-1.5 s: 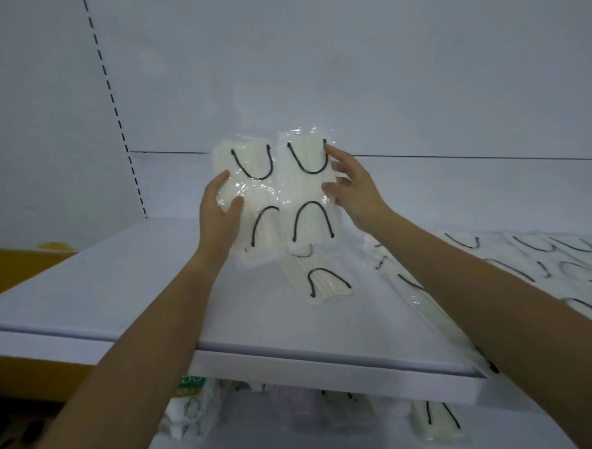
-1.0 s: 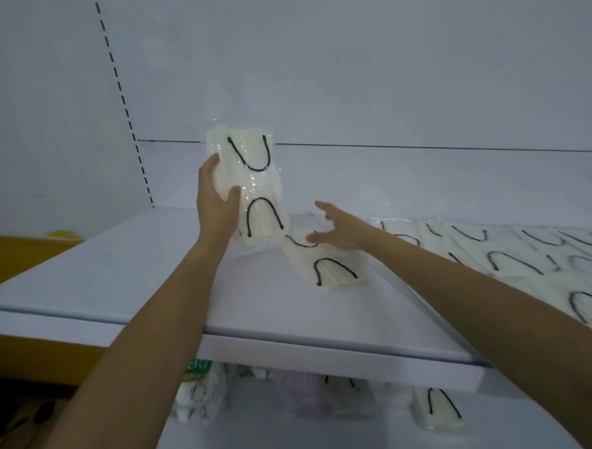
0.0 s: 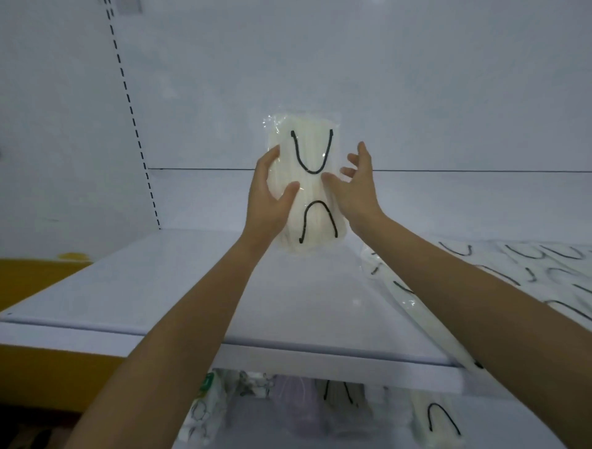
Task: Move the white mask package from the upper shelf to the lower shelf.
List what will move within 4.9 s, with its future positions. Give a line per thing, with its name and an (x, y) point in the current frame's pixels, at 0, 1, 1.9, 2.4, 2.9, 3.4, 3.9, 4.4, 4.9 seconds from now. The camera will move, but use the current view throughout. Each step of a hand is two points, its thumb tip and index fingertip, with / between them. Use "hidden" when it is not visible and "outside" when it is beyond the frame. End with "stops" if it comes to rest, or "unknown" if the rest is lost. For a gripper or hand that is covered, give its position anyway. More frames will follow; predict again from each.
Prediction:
stack of white mask packages: (308, 183) (319, 214) outside outside outside (448, 400) (453, 417) stops
left hand: (295, 184)/(276, 148) (295, 231)/(303, 196) outside outside outside/(446, 429) (425, 437)/(423, 418) (432, 446)/(426, 415) outside (489, 376)/(462, 331)
right hand: (325, 172)/(359, 144) (339, 231)/(334, 192) outside outside outside/(501, 448) (439, 405)/(437, 380) (462, 414)/(457, 385) outside (553, 338)/(522, 287)

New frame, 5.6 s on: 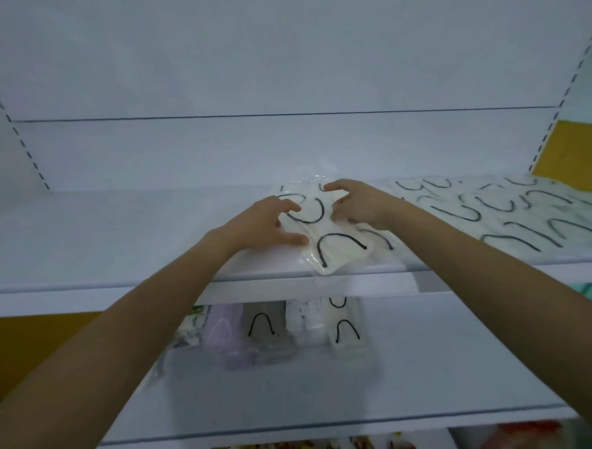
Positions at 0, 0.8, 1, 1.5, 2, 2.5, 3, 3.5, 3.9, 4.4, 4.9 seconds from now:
stack of white mask packages: (324, 230) (236, 187) (219, 183) (228, 168) (249, 146) (288, 133) (250, 156) (251, 153) (290, 155) (255, 168) (256, 172)
white mask package: hidden hidden hidden (350, 202) (345, 182) (290, 135) hidden hidden hidden hidden hidden
white mask package: hidden (357, 233) (357, 233) (357, 233) (357, 233) (357, 233) (357, 233) (335, 217) (303, 152) hidden hidden
white mask package: hidden hidden hidden hidden hidden hidden hidden hidden (338, 195) (329, 195) (324, 197)
left hand: (308, 237)/(301, 206) (209, 181)/(213, 162) (190, 182)/(193, 161) (202, 166)/(205, 143) (229, 140)/(232, 113) (272, 136)/(263, 110) (235, 161)/(230, 142) (236, 159)/(216, 124) (259, 128)/(265, 121) (235, 159)/(212, 124) (237, 165)/(218, 131)
right hand: (330, 217)/(321, 192) (289, 204)/(294, 182) (280, 212)/(277, 186) (332, 189)/(348, 175) (347, 174)/(343, 140) (310, 129)/(324, 90) (320, 198)/(334, 174) (318, 200)/(319, 161) (312, 119)/(327, 75) (327, 205)/(342, 176) (320, 202)/(334, 172)

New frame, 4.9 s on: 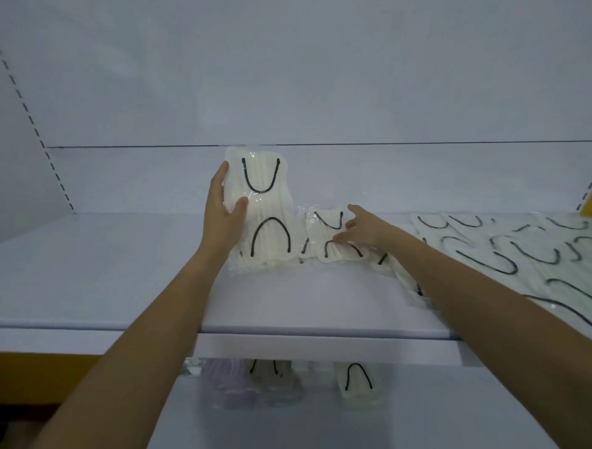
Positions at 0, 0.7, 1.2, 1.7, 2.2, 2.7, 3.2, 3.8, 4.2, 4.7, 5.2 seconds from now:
stack of white mask packages: (263, 207) (266, 214) (262, 194) (269, 185) (239, 184) (316, 187) (291, 186) (291, 179) (311, 254) outside outside
white mask package: (335, 235) (330, 240) (344, 181) hidden hidden hidden hidden hidden hidden hidden hidden
white mask package: hidden hidden (312, 247) (315, 249) (316, 242) (324, 183) hidden hidden hidden hidden hidden
left hand: (243, 199)/(226, 164) (245, 204)/(234, 169) (244, 184)/(240, 162) (251, 186)/(245, 155) (221, 190)/(215, 161) (305, 180)/(294, 160) (269, 195)/(234, 147) (275, 183)/(243, 151) (263, 288)/(248, 217) outside outside
right hand: (331, 238)/(349, 205) (328, 247)/(332, 207) (354, 191)/(353, 158) (318, 241)/(329, 213) (333, 234)/(315, 212) (342, 189)/(340, 160) (311, 192)/(324, 148) (319, 200)/(316, 151) (358, 284)/(360, 224) outside outside

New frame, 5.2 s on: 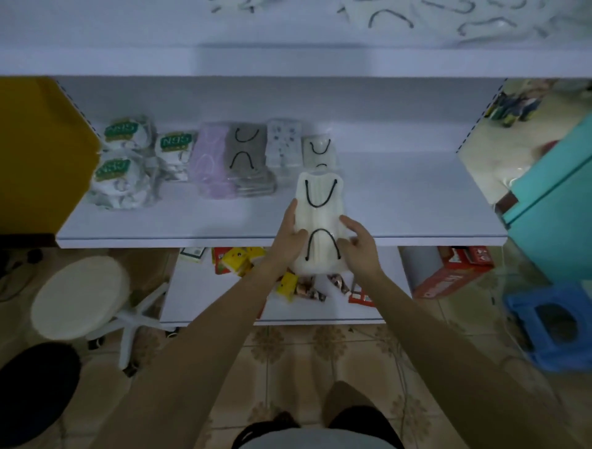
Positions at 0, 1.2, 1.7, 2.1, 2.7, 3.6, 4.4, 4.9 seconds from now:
stack of white mask packages: (320, 221) (318, 159) stops
stack of white mask packages: hidden (236, 1) (236, 1) (236, 1) outside (217, 0) outside outside
left hand: (301, 233)/(293, 203) (284, 181)/(285, 169) (218, 48)/(229, 35) outside outside outside outside outside
right hand: (343, 240)/(340, 219) (322, 168)/(319, 149) outside outside outside outside outside outside

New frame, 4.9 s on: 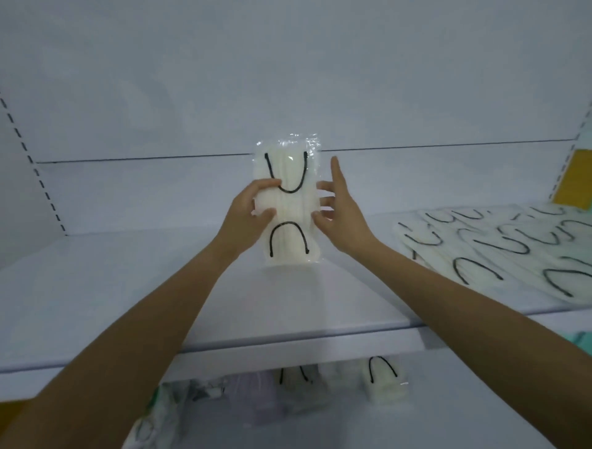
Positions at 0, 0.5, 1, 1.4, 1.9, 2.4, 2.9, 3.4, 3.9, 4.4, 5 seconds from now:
stack of white mask packages: (288, 204) (361, 204) (368, 214) (366, 195) (361, 200) (343, 208) (331, 209) (383, 184) (405, 187) (426, 190) (435, 197)
white mask package: (450, 255) (450, 255) (452, 232) (453, 176) hidden hidden hidden hidden hidden hidden hidden
white mask package: hidden hidden hidden (432, 248) (432, 248) (411, 251) (417, 209) (394, 186) hidden hidden hidden
white mask package: hidden hidden hidden hidden hidden hidden hidden (549, 259) (549, 259) (542, 259) (582, 192)
left hand: (272, 211)/(281, 185) (338, 216)/(356, 187) (354, 223)/(355, 192) (354, 208)/(348, 168) (340, 202)/(331, 160) (328, 210)/(313, 176) (313, 212)/(305, 179) (370, 188)/(338, 139) (383, 190)/(370, 147) (402, 199)/(403, 170) (419, 203)/(418, 172)
right hand: (311, 210)/(332, 157) (449, 242)/(455, 208) (448, 218)/(444, 183) (453, 167)/(461, 126) (412, 221)/(415, 190) (403, 248)/(402, 218) (413, 204)/(426, 159) (389, 193)/(425, 153) (413, 197)/(453, 154) (489, 256)/(479, 209) (513, 176)/(530, 134)

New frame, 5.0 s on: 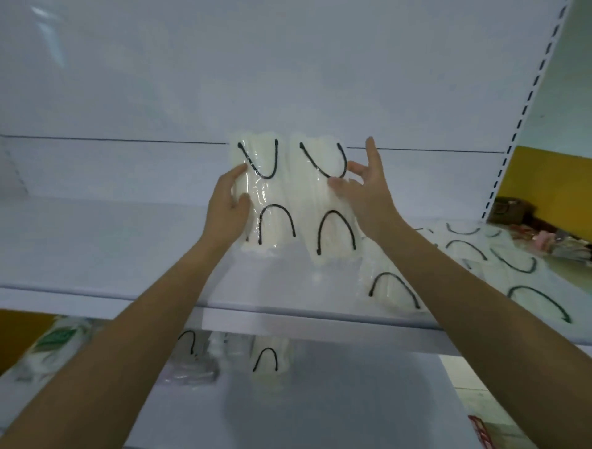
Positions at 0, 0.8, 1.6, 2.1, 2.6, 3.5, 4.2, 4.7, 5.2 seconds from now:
stack of white mask packages: (265, 193) (285, 190) (301, 241) outside (260, 447) (270, 337) stops
white mask package: (328, 197) (281, 191) hidden hidden hidden hidden hidden hidden hidden
left hand: (243, 196)/(247, 167) (258, 195)/(230, 150) (261, 261)/(250, 200) outside outside/(234, 405) (259, 373)/(255, 352) (264, 376)/(264, 349) outside/(242, 427) outside/(313, 428)
right hand: (330, 179)/(368, 138) (301, 194)/(301, 153) (322, 257)/(327, 209) outside outside/(286, 419) (276, 342)/(288, 325) (284, 343)/(296, 324) outside/(276, 420) outside/(346, 413)

